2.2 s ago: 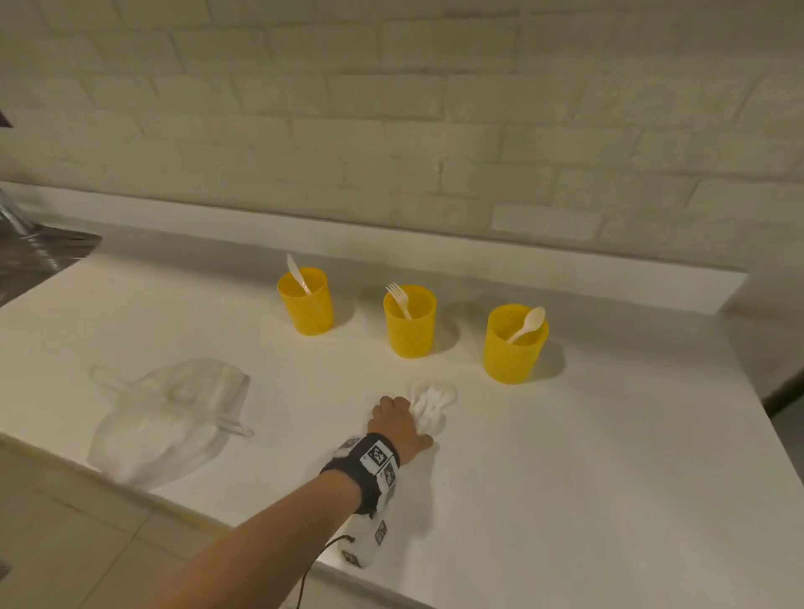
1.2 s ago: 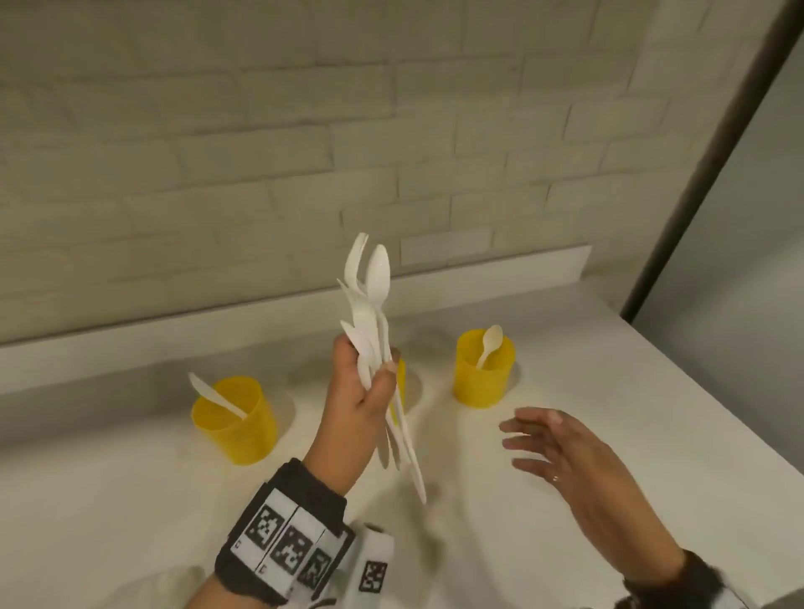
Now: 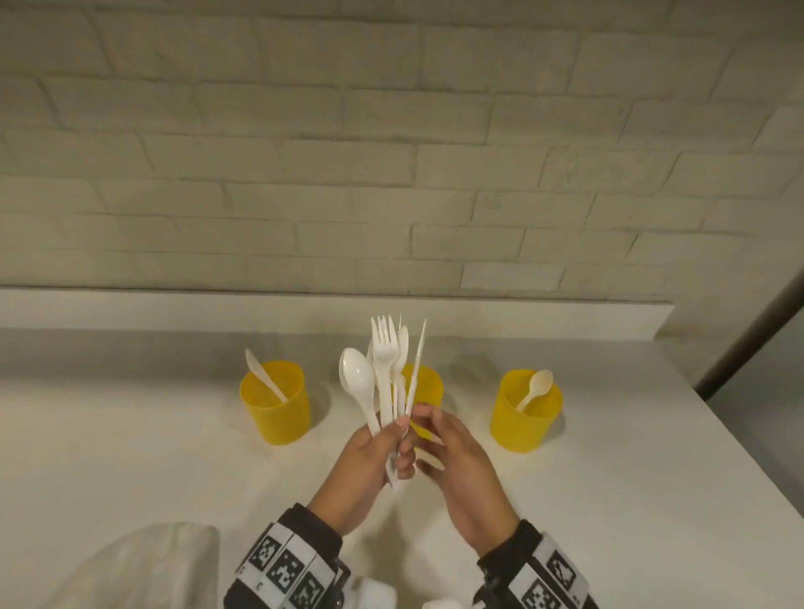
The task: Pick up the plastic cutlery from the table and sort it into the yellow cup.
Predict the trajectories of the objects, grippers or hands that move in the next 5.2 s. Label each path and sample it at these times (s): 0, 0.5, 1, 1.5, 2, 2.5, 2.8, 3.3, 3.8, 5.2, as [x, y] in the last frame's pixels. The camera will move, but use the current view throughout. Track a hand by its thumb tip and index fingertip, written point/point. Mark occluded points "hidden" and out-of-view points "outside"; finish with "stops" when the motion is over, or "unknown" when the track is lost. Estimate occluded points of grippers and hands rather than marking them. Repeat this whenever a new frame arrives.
small bunch of mixed white plastic cutlery: [387, 383] [266, 418] [230, 417] [374, 389] [331, 403] [333, 409] [342, 409] [406, 387] [400, 394] [328, 407]
white plastic knife: [417, 364] [357, 368] [306, 373] [264, 377] [264, 377] [264, 377] [264, 377] [264, 377] [264, 377] hidden
white plastic fork: [384, 358] [266, 395] [230, 395] [371, 380] [446, 339] hidden hidden hidden hidden hidden
white plastic spoon: hidden hidden hidden hidden hidden [359, 397] [378, 383] [536, 390] [513, 383] [513, 383]
left hand: [409, 416]/[421, 431] [291, 442]/[314, 446] [236, 444]/[272, 436] [385, 424]/[402, 417] [339, 423]/[361, 408] [338, 426]/[360, 434] [347, 424]/[370, 417] [405, 400]/[424, 413] [408, 409]/[415, 431] [347, 412]/[380, 418]
right hand: [430, 412]/[408, 416] [355, 375]/[366, 375] [279, 350]/[289, 359] [373, 406]/[375, 408] [436, 353]/[439, 361] [358, 416]/[366, 415] [378, 396]/[378, 403] [534, 374]/[542, 375] [413, 393]/[422, 411] [382, 366]/[382, 370]

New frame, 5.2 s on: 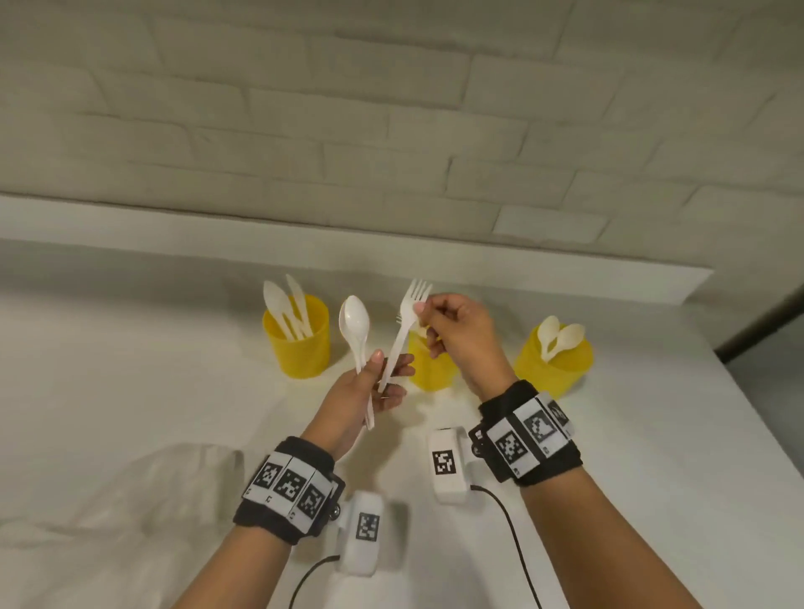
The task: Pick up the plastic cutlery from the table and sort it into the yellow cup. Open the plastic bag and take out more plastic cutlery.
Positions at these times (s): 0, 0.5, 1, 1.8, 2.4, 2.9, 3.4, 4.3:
small bunch of mixed white plastic cutlery: [359, 345] [365, 338] [461, 341] [574, 344] stops
translucent plastic bag: [144, 521] [144, 521] [144, 521] [144, 521] [144, 521] hidden hidden [646, 539]
white plastic fork: [404, 329] [440, 325] stops
left hand: [379, 352]/[412, 360] [362, 345]/[382, 353] unknown
right hand: [418, 307]/[419, 312] [453, 315]/[465, 305] unknown

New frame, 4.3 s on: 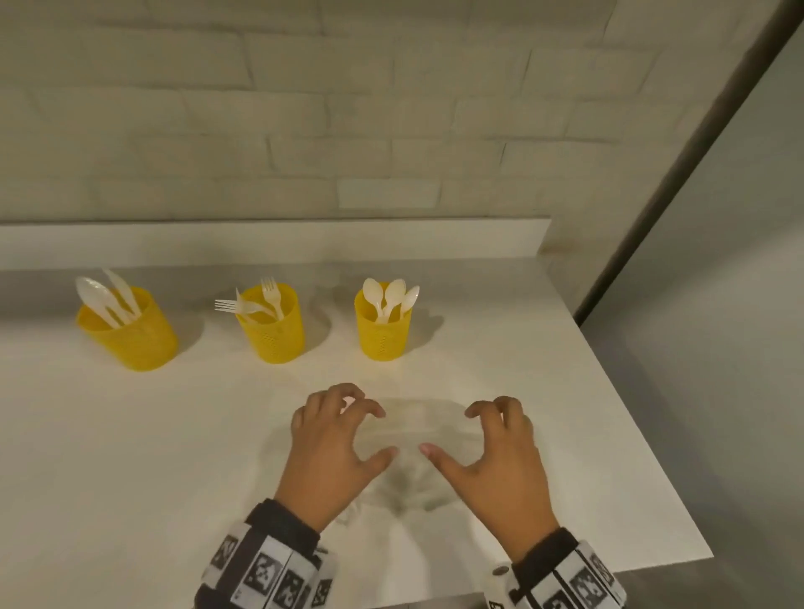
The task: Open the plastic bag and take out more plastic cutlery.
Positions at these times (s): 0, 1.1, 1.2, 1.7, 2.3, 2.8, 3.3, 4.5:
translucent plastic bag: [408, 452] [374, 432] [376, 433] [379, 449] [380, 451] [374, 432] [361, 448] [368, 449]
left hand: [396, 456]/[385, 418] [278, 406]/[320, 366] [283, 420]/[323, 359] [300, 390]/[304, 397] [298, 449]/[320, 396] [302, 444]/[314, 393] [321, 443]/[332, 383] [322, 439]/[338, 393]
right hand: [425, 451]/[463, 418] [465, 407]/[463, 399] [473, 407]/[469, 394] [479, 406]/[470, 415] [476, 437]/[461, 413] [470, 450]/[471, 421] [387, 430]/[382, 402] [389, 380]/[396, 363]

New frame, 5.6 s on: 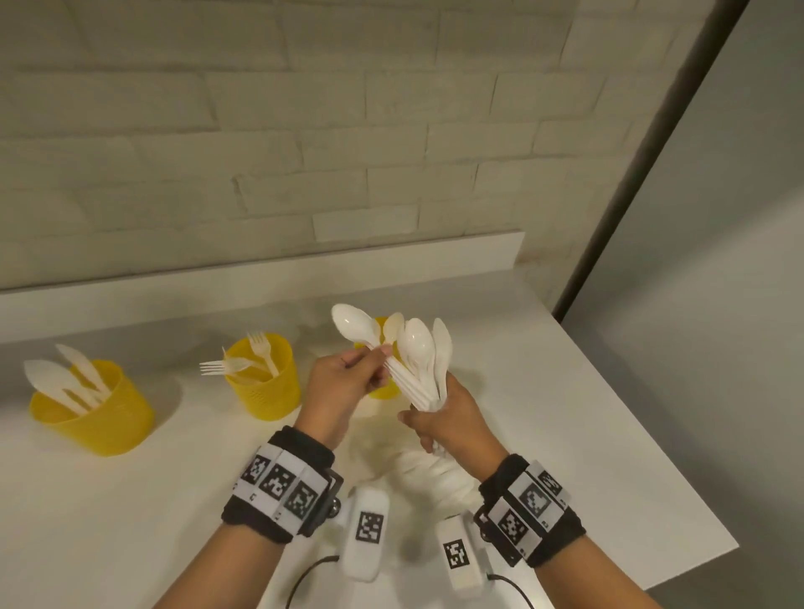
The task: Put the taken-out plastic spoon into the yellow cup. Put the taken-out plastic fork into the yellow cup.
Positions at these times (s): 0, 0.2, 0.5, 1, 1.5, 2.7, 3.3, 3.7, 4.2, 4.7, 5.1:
translucent plastic bag: [408, 471] [408, 471] [408, 471] [408, 471] [408, 471] [408, 471] [408, 471] [408, 471] [408, 471] [408, 471] [393, 490]
bunch of white plastic spoons: [423, 364] [454, 346] [456, 334] [415, 342] [441, 341] [421, 344] [408, 339] [400, 337] [391, 334] stops
left hand: [387, 346]/[391, 360] [359, 297]/[364, 303] [388, 334]/[367, 326] [425, 358]/[425, 366] [393, 338]/[407, 341] [303, 405]/[301, 383] unknown
right hand: [401, 411]/[412, 387] [425, 381]/[442, 372] [424, 363]/[439, 359] [392, 389]/[397, 372] [421, 352]/[405, 375] [424, 356]/[424, 349] unknown

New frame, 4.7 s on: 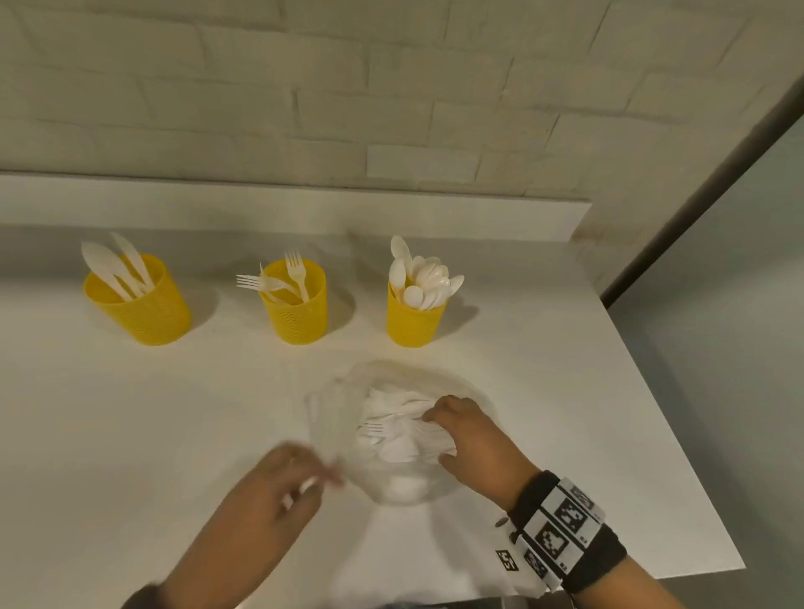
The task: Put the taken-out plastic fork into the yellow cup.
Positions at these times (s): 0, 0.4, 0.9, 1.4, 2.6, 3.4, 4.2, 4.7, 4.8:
translucent plastic bag: [396, 431] [400, 432] [397, 432] [395, 432] [343, 401] stops
bunch of white plastic forks: hidden hidden [410, 401] [445, 352] [326, 304] [296, 306] [335, 301] [314, 305] [342, 305]

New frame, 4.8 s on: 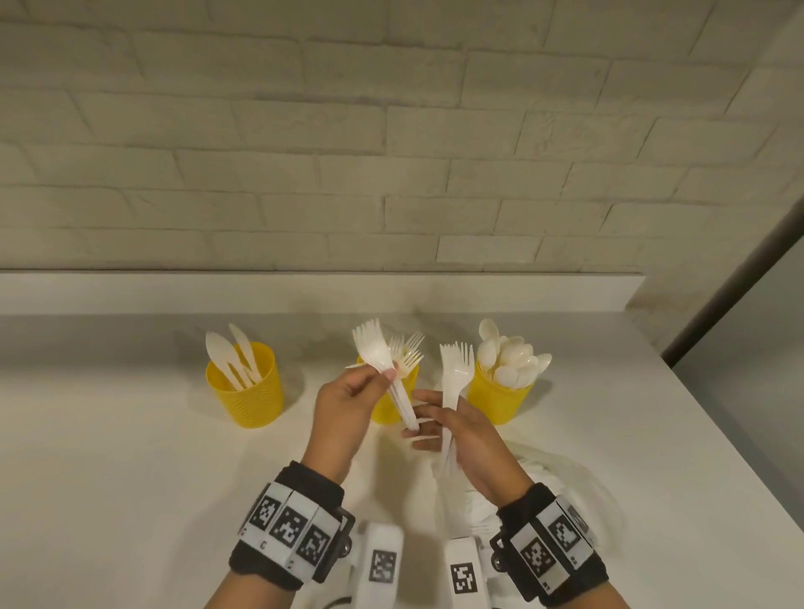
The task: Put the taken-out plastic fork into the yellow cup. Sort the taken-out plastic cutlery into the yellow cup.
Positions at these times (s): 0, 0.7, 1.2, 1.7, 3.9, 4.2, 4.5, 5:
bunch of white plastic forks: [454, 389] [465, 360] [426, 360] [395, 361] stops
large bunch of white plastic spoons and forks: hidden hidden hidden hidden hidden [437, 406] [448, 407] [514, 383]
left hand: [389, 371]/[399, 377] [337, 409]/[323, 381] unknown
right hand: [428, 407]/[410, 397] [445, 369]/[442, 387] unknown

